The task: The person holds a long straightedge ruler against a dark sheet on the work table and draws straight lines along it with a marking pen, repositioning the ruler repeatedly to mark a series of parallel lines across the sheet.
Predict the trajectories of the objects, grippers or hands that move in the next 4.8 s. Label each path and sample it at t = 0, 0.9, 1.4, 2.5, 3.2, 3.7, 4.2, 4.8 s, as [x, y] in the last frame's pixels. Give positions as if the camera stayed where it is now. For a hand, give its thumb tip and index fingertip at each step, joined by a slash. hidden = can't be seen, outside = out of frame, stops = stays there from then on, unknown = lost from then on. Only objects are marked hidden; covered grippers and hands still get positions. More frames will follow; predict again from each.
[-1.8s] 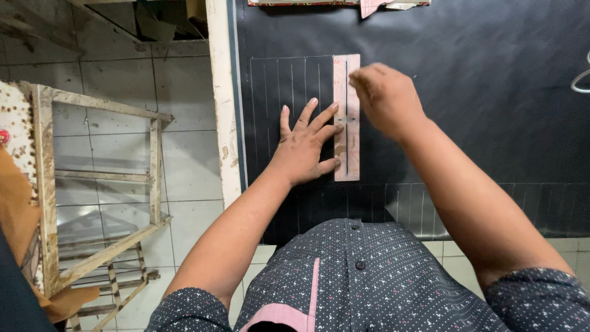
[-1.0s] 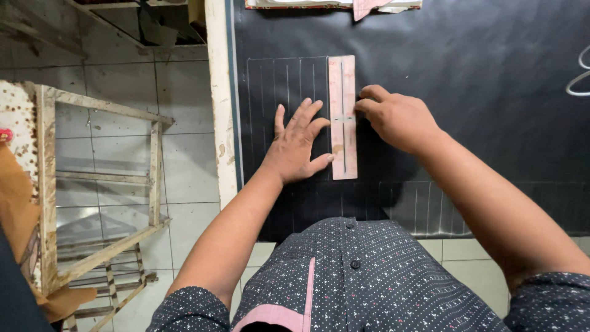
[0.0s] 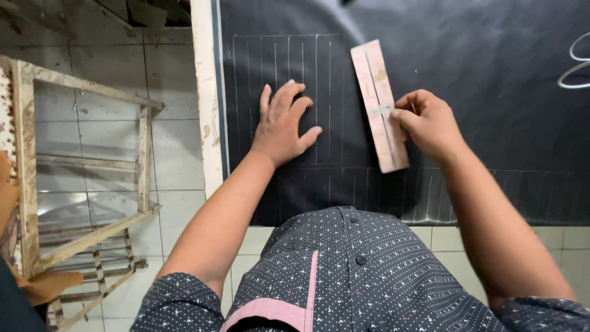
pink slotted ruler template: [380, 107] [356, 101] stops
thin marking pen: [413, 108] [383, 111] [386, 131] [384, 137] [383, 139] [404, 76] [357, 35] [377, 40]
left hand: [319, 131]/[309, 101] [340, 141]/[347, 91] [341, 144]/[347, 91] [342, 145]/[343, 89] [346, 136]/[345, 93] [347, 143]/[351, 75] [346, 139]/[349, 81] [347, 133]/[361, 87]
right hand: [393, 112]/[397, 107] [365, 112]/[372, 106] [369, 134]/[371, 111] [367, 151]/[366, 110] [365, 152]/[365, 110] [412, 61]/[403, 63] [365, 25]/[361, 27] [377, 35]/[381, 34]

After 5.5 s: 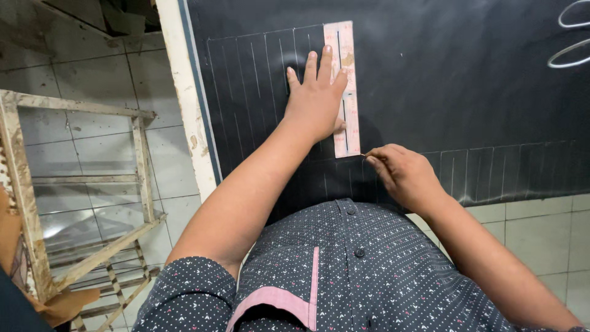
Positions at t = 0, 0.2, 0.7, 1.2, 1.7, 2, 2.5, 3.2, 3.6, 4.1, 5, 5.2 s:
pink slotted ruler template: [343, 90] [343, 90] [343, 91] [344, 93] [344, 94] [344, 93] [341, 89] [364, 87] [365, 85] [365, 87] stops
thin marking pen: [368, 155] [368, 156] [358, 150] [349, 97] [349, 35] [349, 91] [397, 126] [393, 130] [392, 131] [390, 132] [369, 18] [362, 17]
left hand: [340, 128]/[344, 70] [340, 127]/[331, 72] [338, 126]/[332, 77] [336, 124]/[334, 78] [337, 126]/[333, 79] [337, 125]/[332, 80] [325, 133]/[328, 80] [352, 135]/[353, 82] [351, 134]/[354, 83] [357, 139]/[354, 85] [368, 109]/[369, 87] [369, 108]/[367, 88]
right hand: [370, 162]/[370, 156] [370, 162]/[371, 156] [360, 157]/[361, 150] [349, 96]/[353, 91] [349, 38]/[351, 33] [350, 88]/[355, 89] [391, 130]/[389, 116] [379, 148]/[378, 109] [378, 148]/[378, 110] [378, 149]/[377, 110] [376, 3]/[368, 6] [363, 4]/[359, 5]

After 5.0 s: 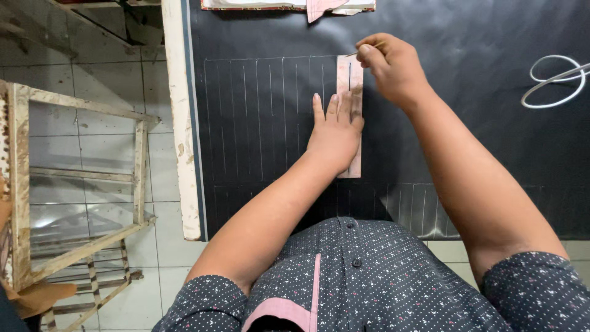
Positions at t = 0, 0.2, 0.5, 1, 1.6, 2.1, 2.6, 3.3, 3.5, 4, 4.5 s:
pink slotted ruler template: [349, 117] [350, 117] [350, 117] [351, 116] [349, 113] [349, 113] [350, 116] [350, 116] [351, 115] [381, 136] [405, 127]
thin marking pen: [355, 53] [349, 52] [356, 51] [368, 77] [366, 175] [357, 168] [354, 116] [348, 114] [356, 104] [383, 131] [428, 143]
left hand: [352, 135]/[355, 114] [353, 133]/[354, 115] [354, 134]/[355, 114] [342, 137]/[355, 112] [336, 156]/[350, 106] [338, 161]/[342, 105] [338, 160]/[343, 105] [338, 162]/[344, 107] [338, 161]/[341, 110] [347, 318]/[358, 289] outside
right hand: [361, 42]/[355, 43] [349, 41]/[347, 41] [353, 44]/[355, 42] [366, 76]/[370, 74] [368, 179]/[369, 175] [360, 174]/[359, 169] [354, 112]/[358, 109] [350, 108]/[357, 108] [355, 109]/[351, 101] [379, 142]/[387, 120] [404, 165]/[432, 155]

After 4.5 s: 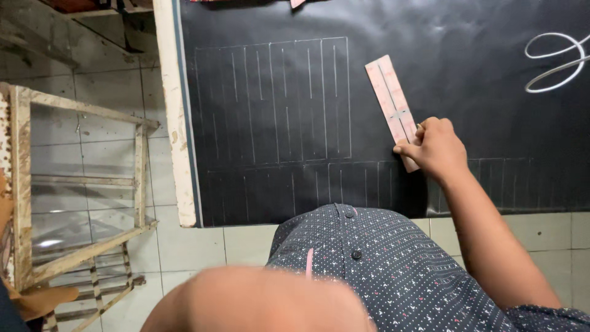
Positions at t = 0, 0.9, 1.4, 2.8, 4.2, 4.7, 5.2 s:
pink slotted ruler template: [396, 113] [364, 97] stops
thin marking pen: [419, 126] [385, 122] [383, 124] [383, 116] [375, 84] [381, 156] [361, 162]
left hand: outside [350, 140]/[354, 95] [349, 142]/[350, 96] [351, 142]/[352, 96] [351, 144]/[364, 101] [354, 138]/[365, 95] [351, 142]/[356, 94]
right hand: [397, 150]/[424, 138] [370, 125]/[380, 115] [367, 128]/[376, 116] [373, 122]/[376, 109] [372, 84]/[379, 85] [383, 159]/[385, 156] [363, 170]/[362, 163]

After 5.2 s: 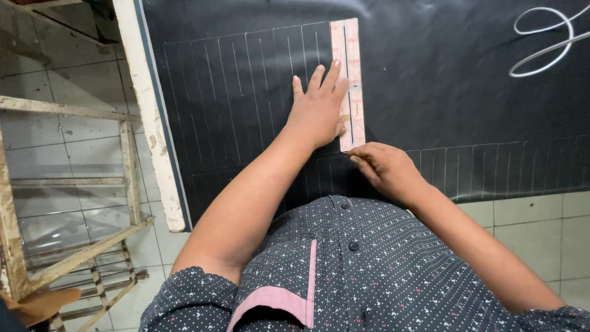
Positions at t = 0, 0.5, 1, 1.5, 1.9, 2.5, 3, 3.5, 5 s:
pink slotted ruler template: [348, 86] [350, 87] [350, 89] [350, 88] [348, 86] [371, 84] stops
thin marking pen: [351, 154] [357, 130] [355, 29] [349, 86] [395, 115] [395, 129] [396, 130] [395, 132] [401, 112]
left hand: [341, 132]/[344, 81] [343, 133]/[340, 83] [343, 134]/[341, 83] [342, 132]/[340, 82] [335, 139]/[336, 82] [361, 133]/[360, 82] [362, 134]/[362, 83] [361, 139]/[362, 84] [361, 139]/[364, 89]
right hand: [354, 162]/[352, 155] [358, 137]/[361, 133] [356, 29]/[356, 26] [348, 86]/[355, 84] [390, 122]/[388, 107] [385, 148]/[387, 111] [381, 150]/[386, 113] [381, 149]/[386, 115] [402, 111]/[395, 108]

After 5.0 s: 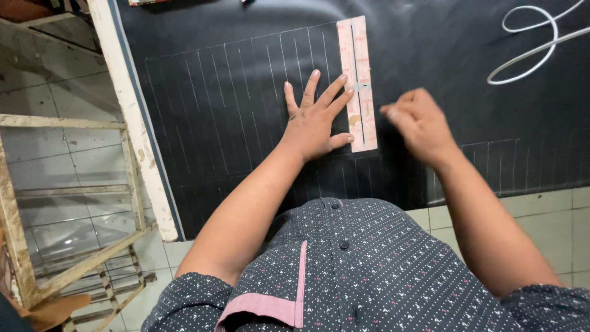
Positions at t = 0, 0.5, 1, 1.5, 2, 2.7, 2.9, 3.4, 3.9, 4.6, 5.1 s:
pink slotted ruler template: [359, 85] [359, 88] [360, 90] [359, 88] [358, 86] [357, 85] [357, 85] [357, 86] [359, 89] [358, 86] [392, 96]
thin marking pen: [388, 113] [359, 23] [352, 18] [369, 23] [381, 146] [363, 149] [370, 142] [361, 72] [358, 30] [415, 67] [452, 90]
left hand: [350, 141]/[351, 91] [349, 145]/[352, 96] [351, 145]/[352, 96] [350, 145]/[352, 95] [348, 142]/[350, 92] [348, 140]/[350, 91] [347, 141]/[350, 91] [348, 142]/[349, 93] [350, 145]/[350, 94] [336, 124]/[325, 100] [332, 121]/[321, 100]
right hand: [389, 112]/[383, 108] [367, 10]/[361, 13] [357, 10]/[357, 11] [369, 23]/[372, 21] [382, 149]/[383, 146] [366, 153]/[367, 148] [372, 147]/[373, 141] [363, 69]/[366, 68] [357, 32]/[360, 28] [359, 80]/[342, 67] [440, 103]/[448, 83]

